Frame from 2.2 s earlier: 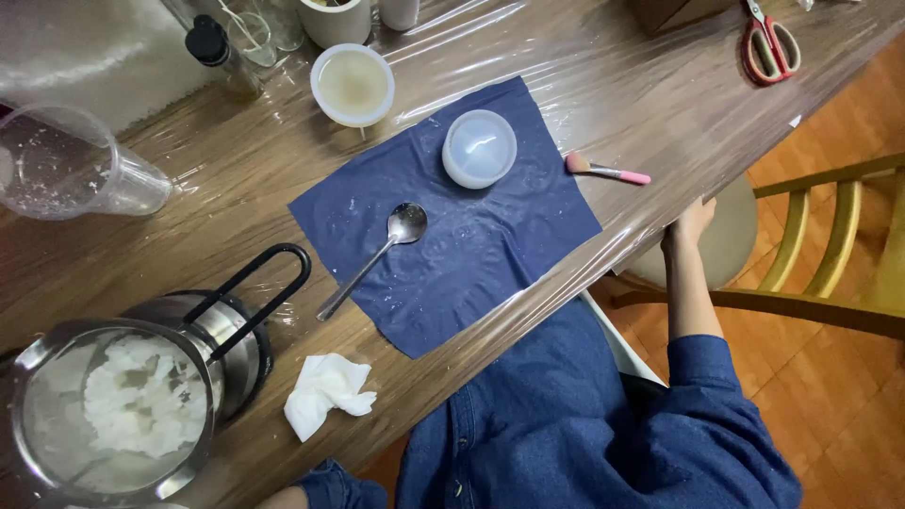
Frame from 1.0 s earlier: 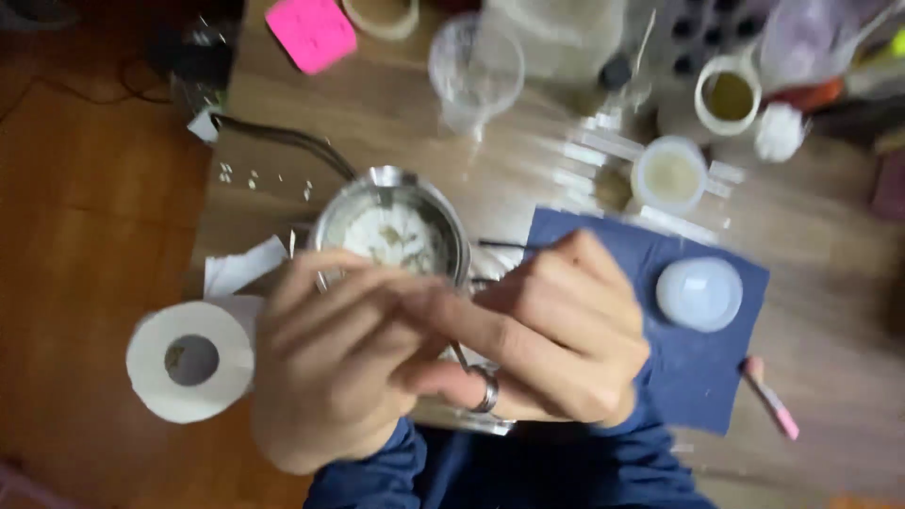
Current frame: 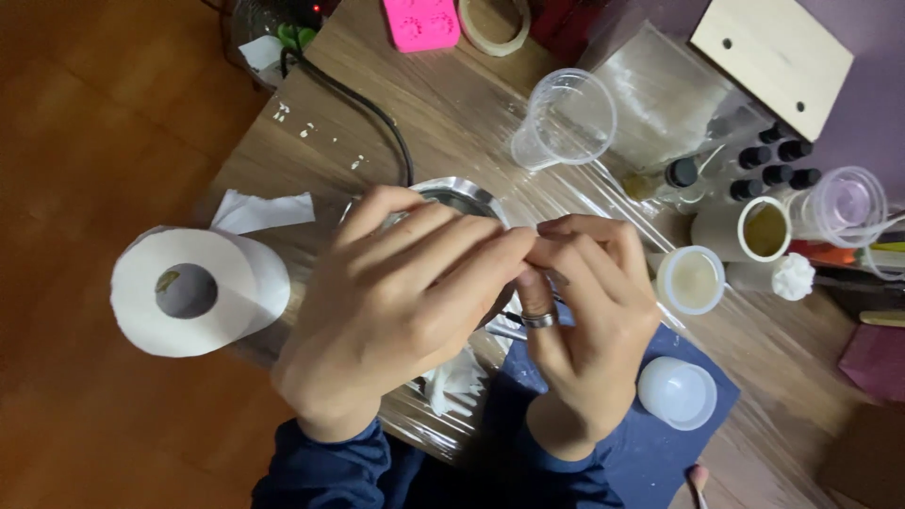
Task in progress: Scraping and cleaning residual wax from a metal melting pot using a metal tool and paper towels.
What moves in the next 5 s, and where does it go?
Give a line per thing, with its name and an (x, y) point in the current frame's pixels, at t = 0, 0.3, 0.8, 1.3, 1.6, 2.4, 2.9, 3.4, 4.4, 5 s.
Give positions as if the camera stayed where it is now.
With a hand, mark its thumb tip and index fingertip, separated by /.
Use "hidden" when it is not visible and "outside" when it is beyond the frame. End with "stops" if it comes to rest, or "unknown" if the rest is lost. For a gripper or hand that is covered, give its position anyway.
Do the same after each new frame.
left hand: (508, 237)/(519, 237) (532, 246)/(506, 248) (552, 274)/(517, 246) (541, 268)/(522, 258) (535, 269)/(516, 261) (517, 267)/(531, 272) (516, 274)/(523, 280) (533, 263)/(504, 272) (536, 293)/(496, 292) (515, 250)/(518, 272)
right hand: (527, 265)/(520, 255) (534, 266)/(524, 259) (568, 296)/(520, 266) (562, 282)/(520, 273) (558, 285)/(514, 273) (484, 301)/(491, 292) (477, 287)/(486, 287) (510, 265)/(494, 284) (558, 277)/(530, 267) (547, 277)/(526, 274)

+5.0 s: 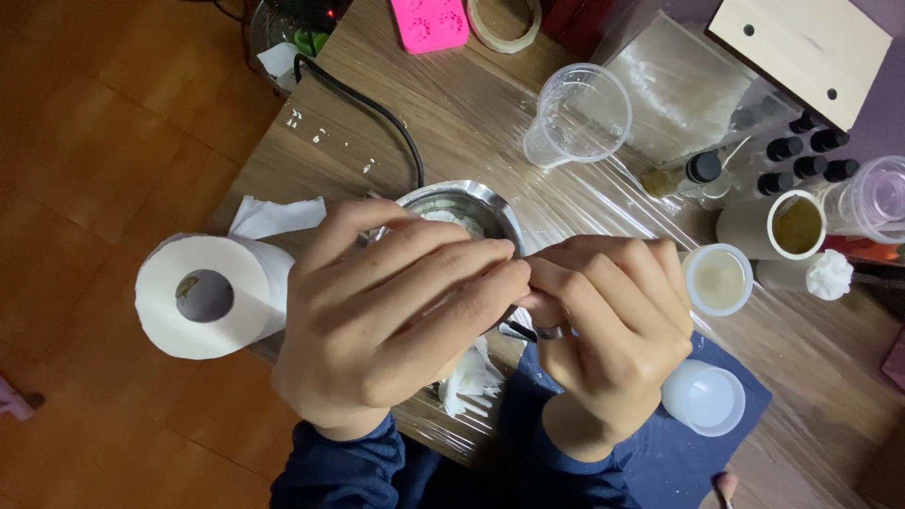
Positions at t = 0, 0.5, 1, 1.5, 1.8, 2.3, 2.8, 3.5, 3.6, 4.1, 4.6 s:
left hand: (507, 254)/(513, 277) (538, 291)/(512, 280) (555, 391)/(518, 275) (553, 397)/(512, 288) (550, 371)/(512, 287) (553, 360)/(511, 286) (544, 320)/(513, 285) (539, 311)/(509, 297) (528, 313)/(505, 303) (531, 304)/(505, 292) (553, 320)/(511, 303)
right hand: (545, 281)/(528, 277) (575, 284)/(524, 281) (507, 387)/(491, 349) (517, 392)/(498, 353) (518, 366)/(504, 335) (532, 345)/(523, 332) (561, 303)/(537, 318) (542, 320)/(526, 333) (530, 317)/(522, 344) (509, 299)/(498, 317) (536, 309)/(512, 298)

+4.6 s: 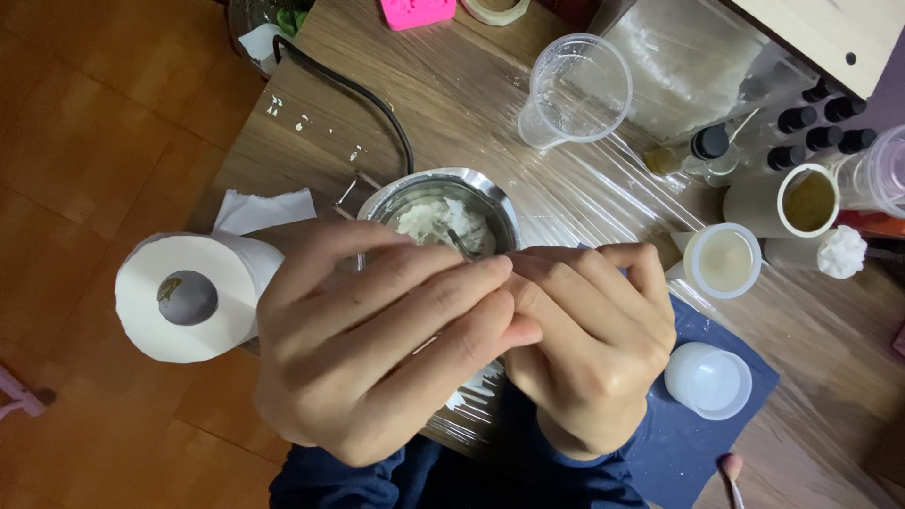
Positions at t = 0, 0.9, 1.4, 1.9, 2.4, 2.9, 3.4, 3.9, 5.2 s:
steel melting pot with black handle: (438, 233) (438, 233) (438, 233) (438, 233) (438, 233) (438, 233) (438, 233) (438, 233) (437, 262)
thin metal stirring tool: (458, 243) (445, 242) (439, 239) (433, 236) (427, 233) (429, 231) hidden hidden (462, 358)
left hand: (539, 322)/(495, 299) (531, 312)/(497, 296) (504, 275)/(478, 282) (518, 284)/(486, 282) (512, 301)/(476, 290) (512, 297)/(476, 289) (511, 281)/(486, 283) (516, 300)/(486, 283) (518, 445)/(481, 444)
right hand: (522, 306)/(500, 291) (512, 312)/(501, 307) (507, 260)/(486, 290) (499, 285)/(491, 293) (504, 291)/(494, 295) (497, 301)/(484, 282) (536, 257)/(499, 253) (573, 300)/(505, 280) (545, 313)/(512, 305)

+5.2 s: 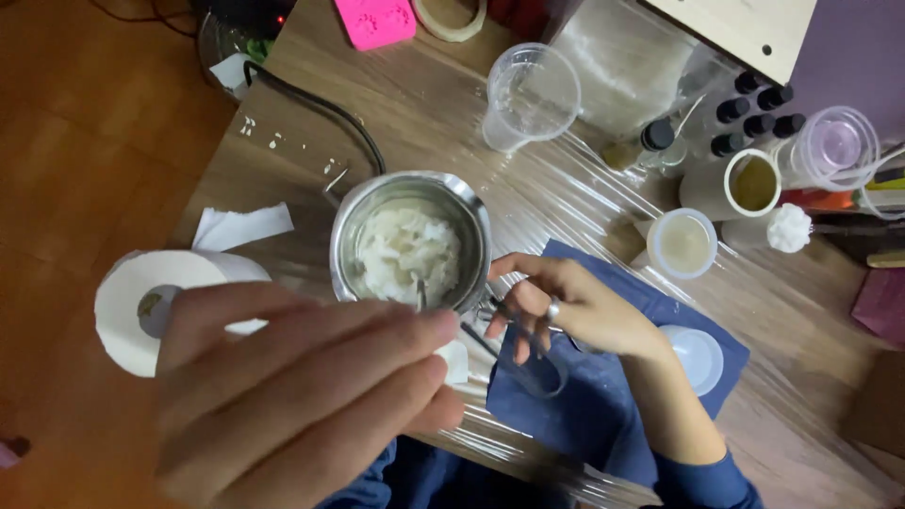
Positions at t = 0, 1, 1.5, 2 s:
steel melting pot with black handle: (410, 249) (500, 264) (760, 339) (895, 424)
thin metal stirring tool: (421, 297) (397, 381) (517, 351) (571, 414)
left hand: (476, 369)/(441, 368) (359, 458)/(357, 398) (504, 472)/(563, 427) (533, 466)/(571, 413)
right hand: (513, 287)/(486, 287) (524, 372)/(499, 375) (740, 461)/(701, 440) (823, 497)/(800, 489)

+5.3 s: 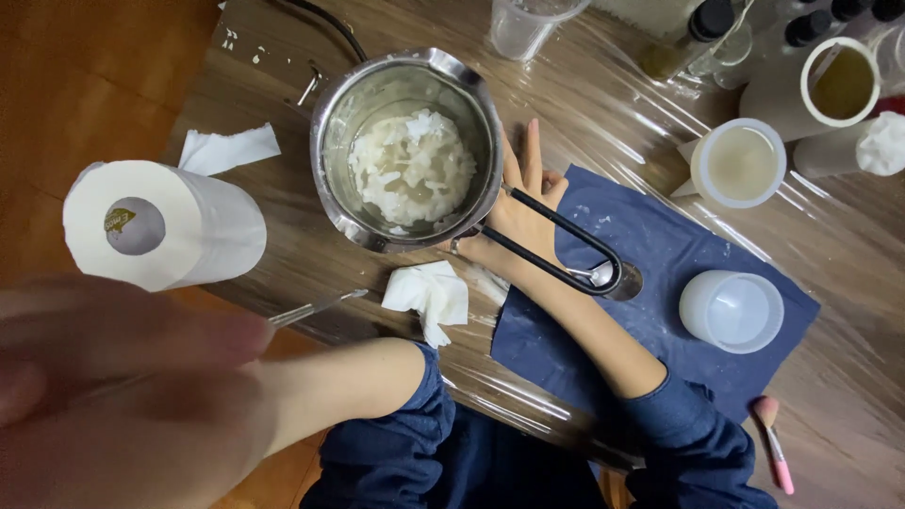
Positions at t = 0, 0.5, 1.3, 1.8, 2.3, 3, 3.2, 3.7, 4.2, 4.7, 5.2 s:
thin metal stirring tool: hidden (290, 317) (464, 234) (469, 130) (466, 131) (463, 131) (458, 130) (444, 139) (456, 140) (475, 170) (462, 138)
right hand: (436, 240)/(469, 150) (449, 241)/(485, 156) (738, 203)/(723, 167) (489, 143)/(467, 150) (503, 153)/(502, 137) (491, 142)/(472, 154) (493, 143)/(475, 158) (475, 156)/(455, 167) (474, 148)/(467, 154) (498, 178)/(491, 193) (479, 140)/(478, 155)

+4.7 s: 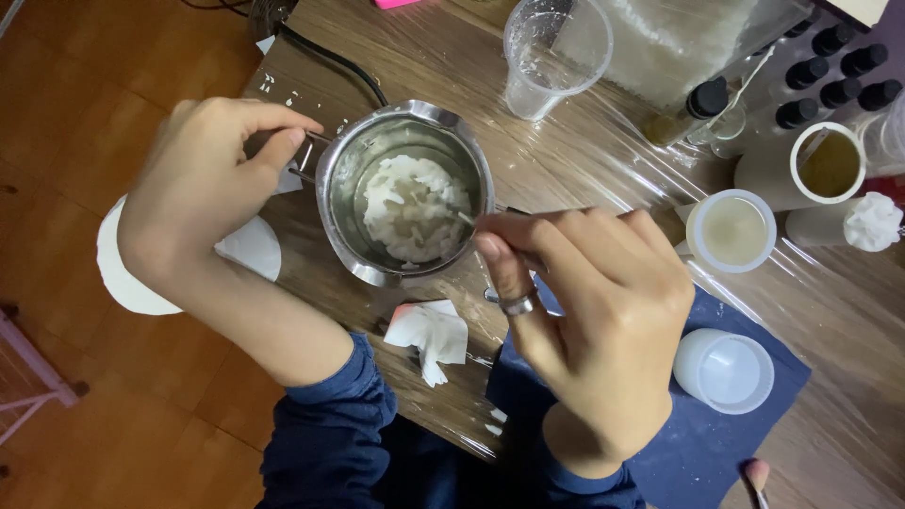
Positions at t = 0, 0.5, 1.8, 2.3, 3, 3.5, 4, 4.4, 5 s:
thin metal stirring tool: (474, 222) (465, 193) (417, 194) (398, 226) (486, 200) (429, 183) (481, 207) (416, 232) hidden
left hand: (285, 134)/(319, 137) (290, 142)/(319, 140) (292, 146)/(314, 146) (289, 153)/(320, 147) stops
right hand: (493, 232)/(487, 242) (478, 197)/(477, 207) (459, 210)/(429, 212) (428, 230)/(428, 244) (519, 197)/(500, 216) (463, 196)/(440, 202) (494, 196)/(497, 220) (425, 244)/(440, 255) (505, 177)/(518, 191)

